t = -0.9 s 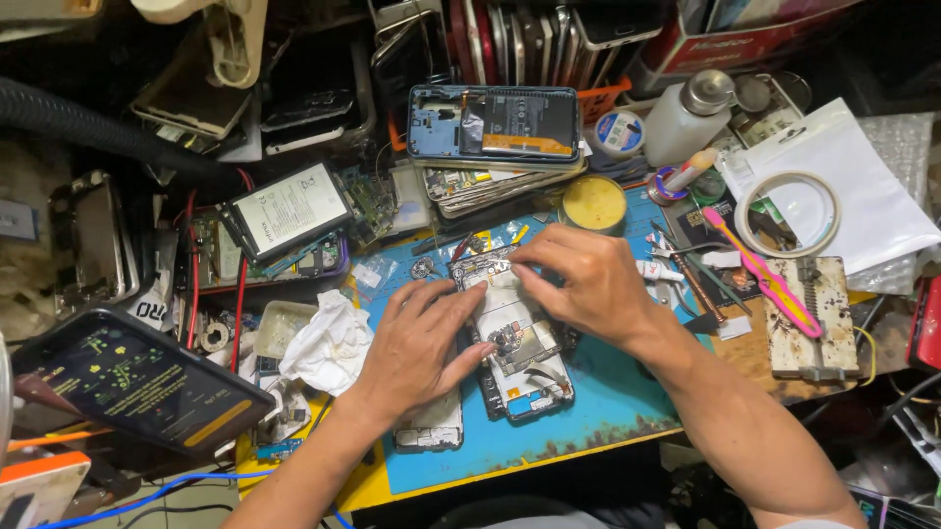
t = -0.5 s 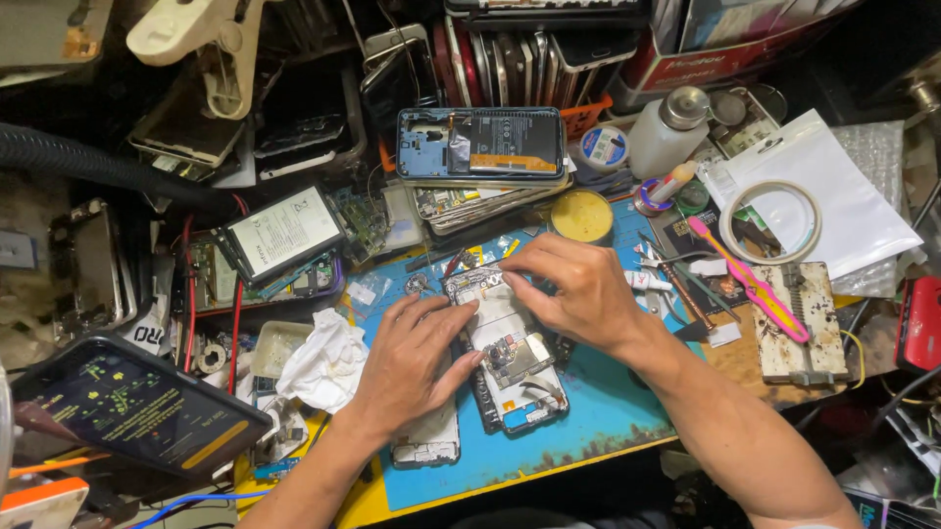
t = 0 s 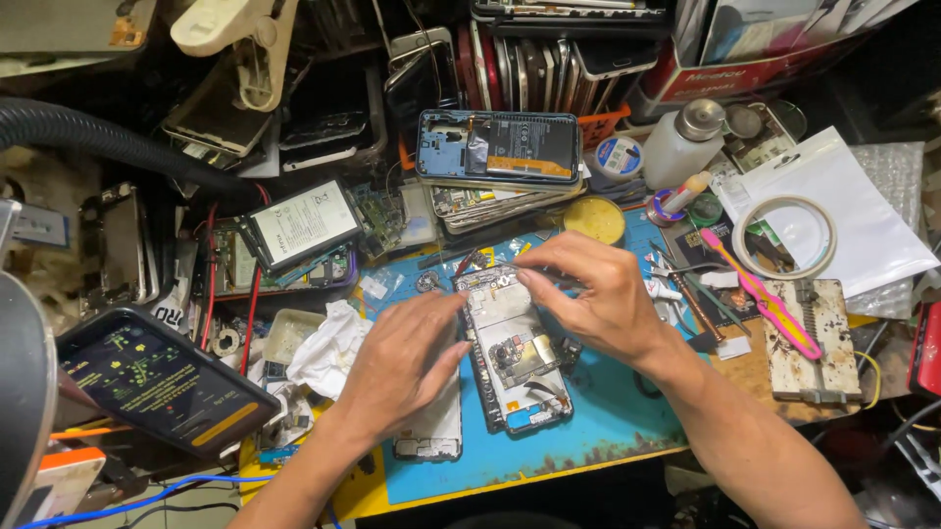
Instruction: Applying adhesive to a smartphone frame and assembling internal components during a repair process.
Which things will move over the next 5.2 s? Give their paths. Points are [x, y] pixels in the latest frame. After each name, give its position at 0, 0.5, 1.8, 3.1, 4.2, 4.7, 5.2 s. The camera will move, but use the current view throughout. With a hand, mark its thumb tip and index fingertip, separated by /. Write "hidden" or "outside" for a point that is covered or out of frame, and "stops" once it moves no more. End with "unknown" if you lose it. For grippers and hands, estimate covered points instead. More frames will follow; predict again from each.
silver smartphone frame: [431, 423] [431, 423] [432, 373] [466, 293] [426, 279] [409, 269] [427, 280]
metal tweezers: [535, 269] [524, 238] [524, 267] [576, 239] [552, 260] [536, 263] [531, 271]
left hand: [466, 347]/[466, 298] [437, 366]/[375, 300] [461, 363]/[389, 349] [465, 256]/[459, 268] [468, 293]/[447, 213] [449, 287]/[468, 242] [467, 295]/[476, 254]
right hand: [521, 269]/[510, 264] [520, 243]/[511, 225] [517, 270]/[502, 247] [537, 239]/[537, 223] [520, 264]/[521, 254] [515, 266]/[504, 256] [517, 273]/[504, 257]

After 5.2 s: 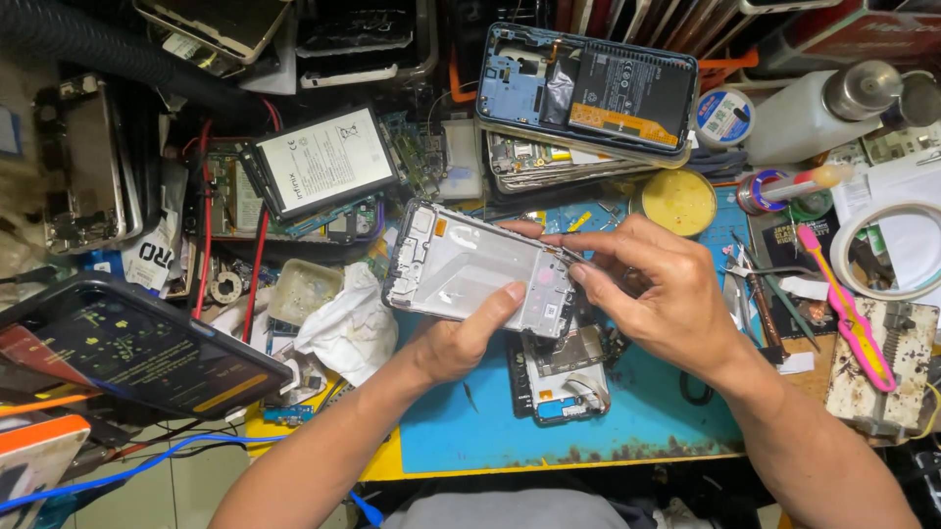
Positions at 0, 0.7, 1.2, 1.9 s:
silver smartphone frame: [481, 270] [458, 256] [456, 271] [455, 291]
metal tweezers: [600, 263] [652, 244] [622, 305] [623, 304]
adhesive tube: [745, 325] [745, 325] [745, 325] [631, 294]
left hand: [522, 287]/[535, 232] [491, 274]/[510, 216] [511, 299]/[508, 207] [495, 324]/[515, 256]
right hand: [581, 263]/[570, 242] [623, 236]/[618, 220] [622, 314]/[630, 304] [639, 292]/[652, 276]

